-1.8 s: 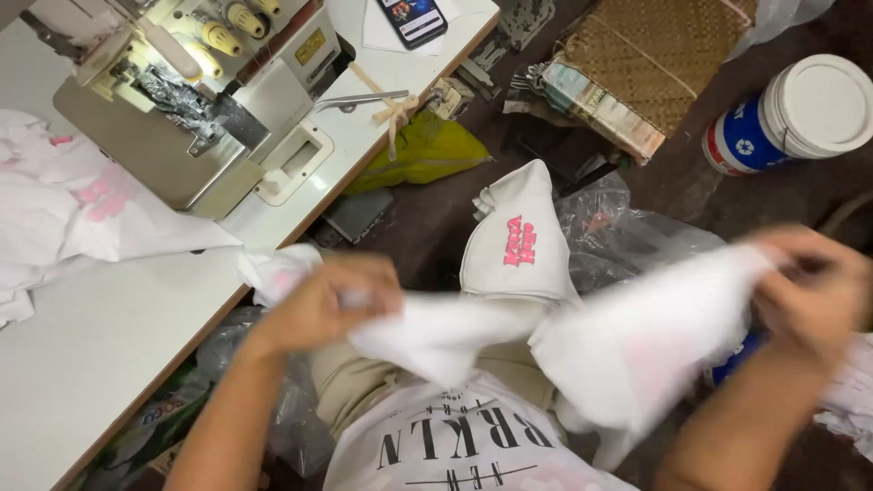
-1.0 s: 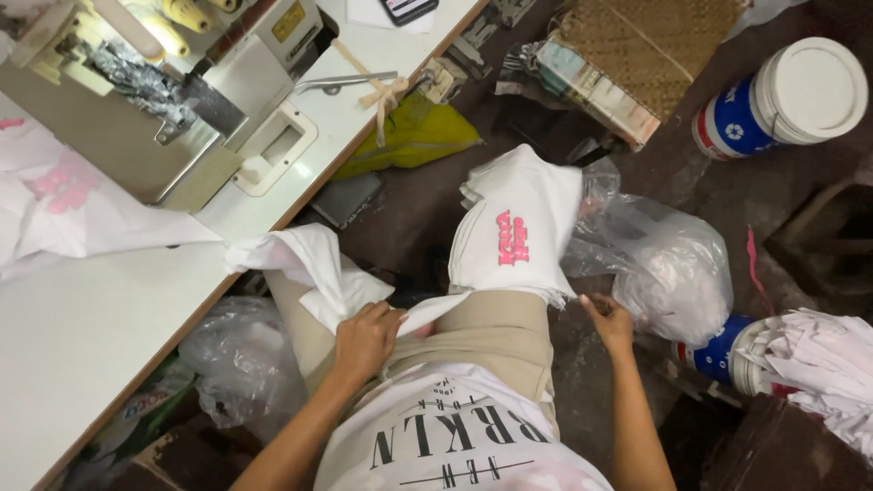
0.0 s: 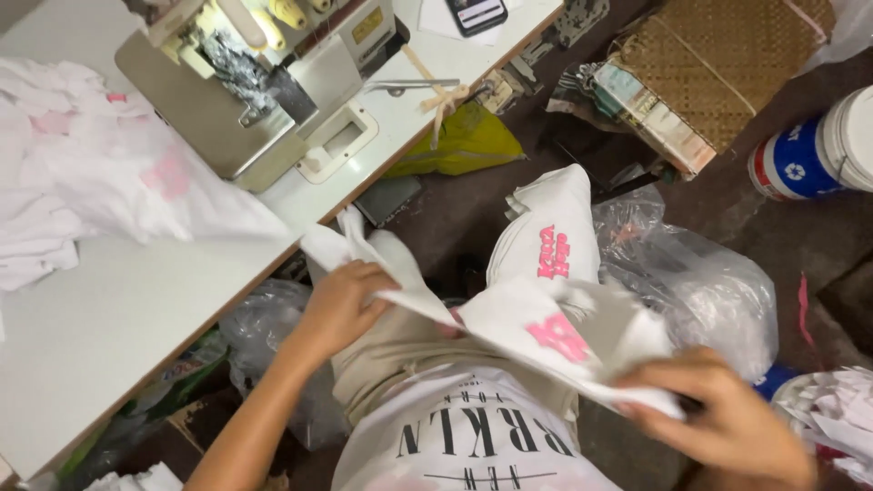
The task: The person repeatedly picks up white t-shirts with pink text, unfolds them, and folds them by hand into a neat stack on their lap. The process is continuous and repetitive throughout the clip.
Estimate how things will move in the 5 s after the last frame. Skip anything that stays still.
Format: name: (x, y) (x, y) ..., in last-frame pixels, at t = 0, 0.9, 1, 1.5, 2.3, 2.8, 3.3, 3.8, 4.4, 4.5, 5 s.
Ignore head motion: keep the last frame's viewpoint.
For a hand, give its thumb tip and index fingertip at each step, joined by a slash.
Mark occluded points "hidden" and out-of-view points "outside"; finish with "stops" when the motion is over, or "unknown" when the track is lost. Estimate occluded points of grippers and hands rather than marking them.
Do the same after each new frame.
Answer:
white fabric panel with pink text: (573, 338) (637, 209) (612, 217) (551, 225) (551, 225) (551, 225) (551, 225) hidden hidden hidden hidden
white fabric panel with pink text: (389, 280) (489, 217) (469, 234) (444, 283) (588, 279) (595, 348) (665, 202) (552, 232) (567, 236) stops
white fabric panel with pink text: (184, 191) (184, 191) (184, 191) (184, 191) (371, 282) (329, 399) (454, 188) (415, 275) (453, 322) (469, 369) (624, 191)
white fabric panel with pink text: hidden hidden hidden hidden hidden (321, 265) (321, 265) (321, 265) (321, 265) (321, 265) (435, 239)
black thread snips: (689, 404) (734, 288) (689, 300) (550, 295) (742, 247) (790, 378) (788, 245) (631, 315) (510, 337) (551, 354) (830, 263)
left hand: (388, 306)/(407, 293) (448, 253)/(434, 257) (445, 273)/(437, 273) (452, 326)/(452, 327) (341, 244)/(339, 227) (247, 482)/(272, 486) (382, 223)/(397, 219) (430, 321)/(436, 321) (459, 352)/(463, 359) (432, 369)/(439, 367) (412, 229)/(400, 227)
right hand: (624, 412)/(605, 400) (727, 254)/(729, 238) (678, 273)/(680, 264) (539, 291)/(543, 277) (663, 260)/(690, 261) (715, 352)/(736, 356) (757, 222)/(758, 206) (618, 305)/(626, 300) (487, 353)/(473, 331) (530, 390)/(530, 379) (759, 217)/(771, 211)

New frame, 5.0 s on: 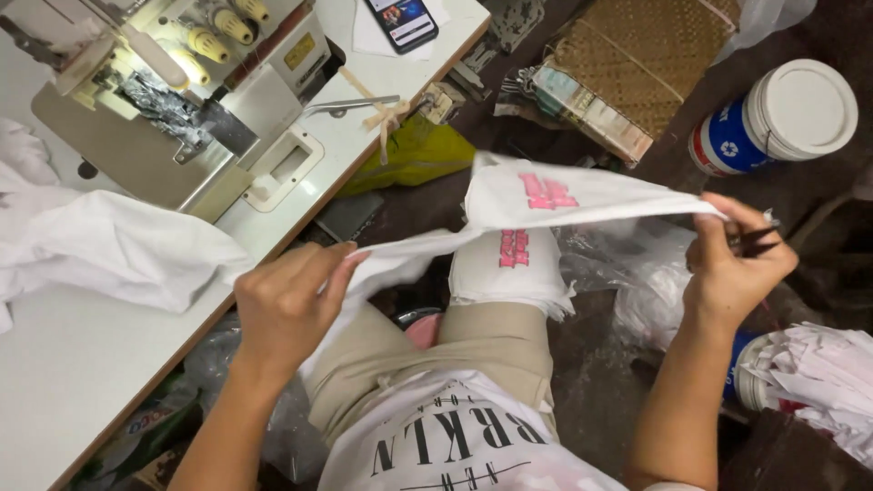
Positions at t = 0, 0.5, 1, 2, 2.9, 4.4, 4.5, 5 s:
white fabric panel with pink text: (566, 195) (511, 244) (504, 254) (504, 254) (504, 254) hidden hidden hidden
white fabric panel with pink text: (389, 262) (370, 296) (368, 320) (396, 332) (631, 204) (504, 243) stops
white fabric panel with pink text: hidden (202, 277) (202, 277) (197, 342) (427, 215) (532, 337) (566, 278) (544, 211)
white fabric panel with pink text: hidden hidden hidden hidden (209, 297) (338, 334) (362, 300) (400, 268)
black thread snips: (753, 241) (588, 316) (465, 299) (476, 333) (782, 247) (662, 284) (680, 223) (621, 294)
left hand: (365, 255)/(353, 254) (402, 333)/(395, 338) (412, 349)/(406, 359) (197, 400)/(189, 391) (342, 235)/(380, 225) (294, 322)/(315, 301) (315, 274)/(331, 256) (405, 305)/(408, 299)
right hand: (688, 206)/(698, 200) (573, 301)/(579, 301) (443, 314)/(435, 302) (440, 366)/(456, 368) (739, 200)/(743, 202) (598, 302)/(601, 293) (624, 227)/(635, 214) (592, 286)/(599, 275)

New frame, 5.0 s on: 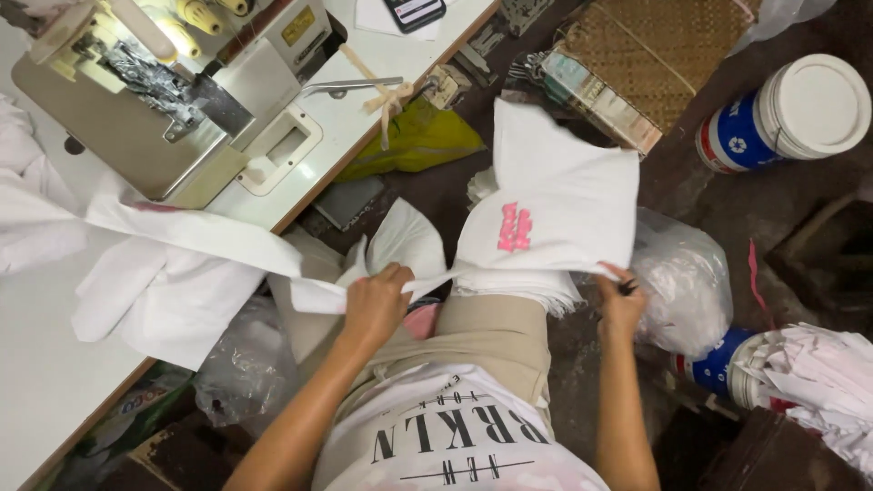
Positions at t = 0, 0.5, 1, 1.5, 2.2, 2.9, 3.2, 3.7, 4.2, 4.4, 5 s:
white fabric panel with pink text: (552, 198) (522, 231) (495, 259) (495, 259) hidden hidden hidden hidden hidden hidden hidden
white fabric panel with pink text: (402, 252) (411, 296) (430, 363) (615, 176) (515, 232) (501, 243) (501, 243) (501, 243) hidden hidden hidden
white fabric panel with pink text: (184, 266) (184, 266) (182, 295) (386, 229) (386, 299) (398, 364) (539, 286) (562, 196) (506, 227) (486, 216) (486, 216)
white fabric panel with pink text: hidden hidden hidden (49, 213) (49, 213) (204, 281) (358, 301) (415, 242) (401, 293) (410, 299) (543, 267)
white fabric panel with pink text: hidden hidden hidden hidden hidden hidden (196, 265) (196, 265) (196, 265) (196, 265) (349, 303)
black thread snips: (626, 286) (485, 286) (536, 345) (780, 232) (583, 286) (544, 345) (680, 221) (651, 284) (497, 286) (476, 286) (691, 210)
left hand: (406, 289)/(409, 284) (433, 319)/(425, 327) (348, 342)/(352, 315) (350, 231)/(355, 232) (418, 323)/(415, 323) (270, 345)/(271, 313) (350, 278)/(333, 268) (412, 283)/(416, 275) (436, 315)/(426, 322) (432, 323)/(425, 332) (287, 241)/(285, 251)
right hand: (597, 277)/(604, 266) (489, 287)/(484, 273) (506, 377)/(519, 364) (716, 194)/(745, 210) (569, 279)/(575, 276) (515, 383)/(518, 376) (639, 235)/(642, 223) (625, 270)/(631, 259) (495, 282)/(493, 270) (458, 303)/(450, 283) (635, 215)/(644, 210)

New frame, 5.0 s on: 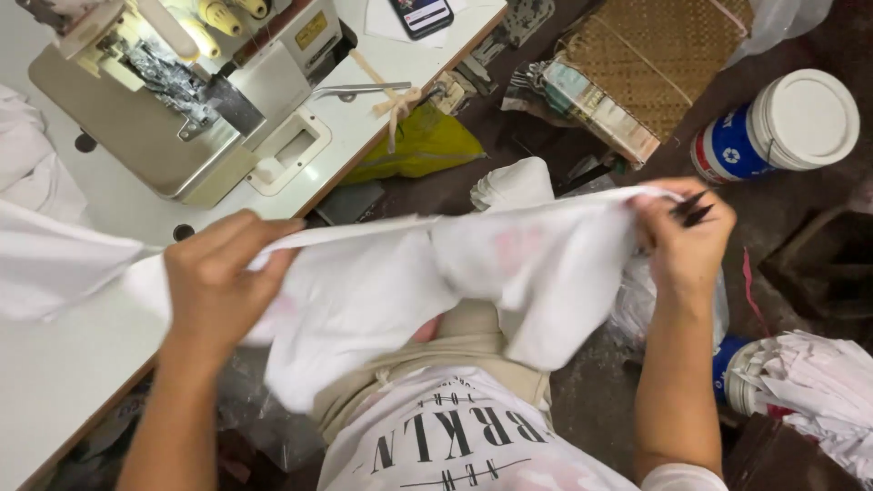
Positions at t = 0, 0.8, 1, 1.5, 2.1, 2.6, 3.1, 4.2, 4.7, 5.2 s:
white fabric panel with pink text: (546, 266) (518, 231) (521, 226) (515, 221) (516, 235) (516, 235) hidden hidden hidden hidden
white fabric panel with pink text: (355, 300) (384, 294) (381, 292) (374, 296) (479, 344) (600, 207) (483, 245) (483, 245) (483, 245) hidden
white fabric panel with pink text: (61, 266) (61, 266) (61, 266) (61, 266) (233, 287) (372, 243) (413, 300) (607, 332) (569, 172) (512, 229)
white fabric panel with pink text: hidden hidden hidden hidden (16, 265) (16, 265) (16, 265) (357, 350) (408, 227) (389, 297)
black thread snips: (690, 210) (589, 284) (491, 280) (517, 263) (594, 355) (731, 256) (589, 289) (775, 297) (682, 274) (534, 280)
left hand: (296, 237)/(293, 247) (423, 316)/(416, 311) (434, 312)/(425, 321) (427, 313)/(426, 319) (315, 351)/(313, 352) (393, 263)/(379, 264) (426, 320)/(419, 324) (310, 304)/(305, 309) (410, 269)/(400, 277) (430, 315)/(421, 323)
right hand: (635, 215)/(644, 210) (572, 276)/(576, 271) (486, 277)/(483, 266) (506, 270)/(498, 257) (561, 392)/(565, 379) (690, 221)/(701, 216) (568, 278)/(575, 274) (680, 270)/(679, 258) (651, 252)/(656, 250) (520, 278)/(522, 265)

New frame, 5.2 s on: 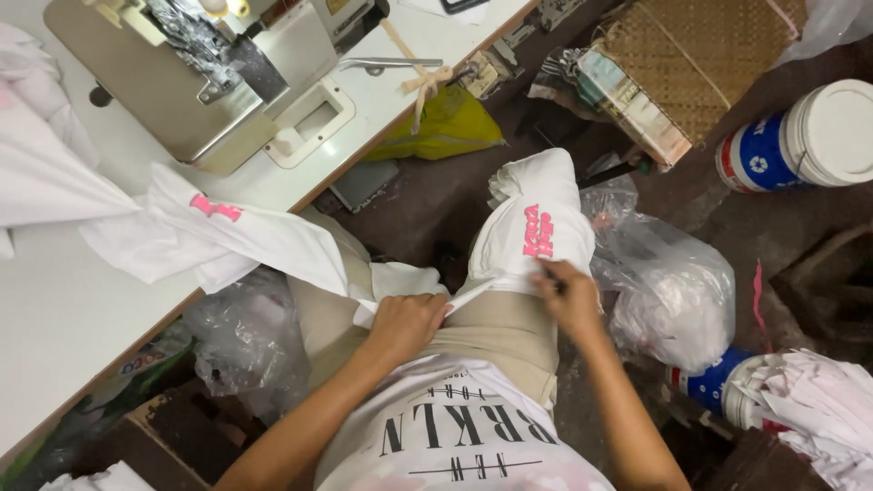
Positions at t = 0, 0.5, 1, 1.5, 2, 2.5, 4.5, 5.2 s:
white fabric panel with pink text: (535, 225) (531, 219) (551, 263) (551, 263) hidden hidden hidden hidden
white fabric panel with pink text: (406, 286) (399, 295) (435, 367) (624, 209) (550, 219) (537, 261) stops
white fabric panel with pink text: (225, 235) (225, 235) (225, 235) (417, 251) (400, 275) (393, 295) (604, 367) (609, 173)
white fabric panel with pink text: hidden hidden hidden hidden (169, 236) (169, 236) (374, 378) (438, 203)
black thread snips: (552, 280) (530, 268) (521, 332) (771, 265) (616, 305) (493, 286) hidden (708, 284)
left hand: (445, 307)/(435, 314) (445, 306)/(440, 315) (419, 351)/(426, 346) (351, 242)/(367, 233) (414, 307)/(418, 304) (431, 328)/(426, 335) (323, 399)/(346, 401) (407, 258)/(414, 250)
right hand: (538, 276)/(541, 262) (520, 276)/(514, 261) (495, 364)/(500, 358) (716, 227)/(744, 241) (601, 297)/(614, 292) (467, 301)/(460, 280) (660, 360)/(667, 357) (681, 258)/(691, 252)

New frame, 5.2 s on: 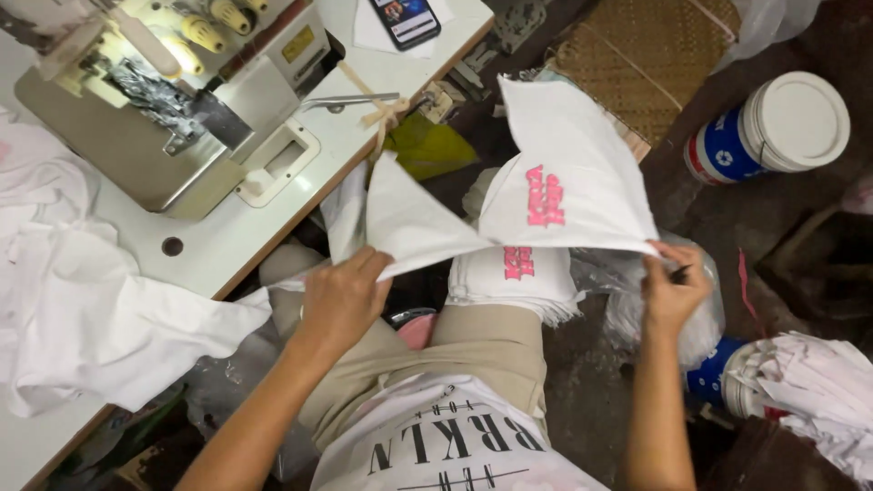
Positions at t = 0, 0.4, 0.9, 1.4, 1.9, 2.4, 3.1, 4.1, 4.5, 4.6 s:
white fabric panel with pink text: (566, 177) (514, 241) (492, 234) (492, 234) (492, 234) hidden hidden hidden hidden hidden
white fabric panel with pink text: (409, 221) (347, 284) (358, 312) (592, 301) (551, 203) (509, 234) (482, 268) stops
white fabric panel with pink text: (157, 327) (157, 327) (157, 327) (413, 293) (402, 247) (406, 309) (419, 342) (591, 334) (552, 179) (547, 189)
white fabric panel with pink text: hidden hidden hidden hidden (249, 291) (249, 291) (249, 291) (373, 348) (395, 225) (381, 235)
pile of white fabric panels: (55, 245) (55, 245) (55, 245) (55, 245) (55, 245) (55, 245) outside (67, 236) stops
black thread snips: (678, 274) (606, 306) (501, 335) (700, 240) (647, 280) (502, 295) (484, 351) (637, 281) (691, 256) (660, 268)
left hand: (385, 277)/(391, 268) (406, 336)/(402, 334) (455, 368)/(458, 369) (373, 277)/(383, 265) (408, 287)/(410, 283) (432, 334)/(429, 336) (99, 247)/(24, 257) (356, 309)/(354, 303) (399, 260)/(392, 262) (410, 281)/(403, 281)
right hand: (650, 252)/(658, 245) (583, 294)/(589, 291) (476, 348)/(468, 333) (655, 260)/(681, 271) (623, 259)/(629, 256) (502, 292)/(499, 281) (464, 393)/(487, 363) (672, 265)/(677, 260) (660, 232)/(669, 227) (633, 251)/(642, 246)

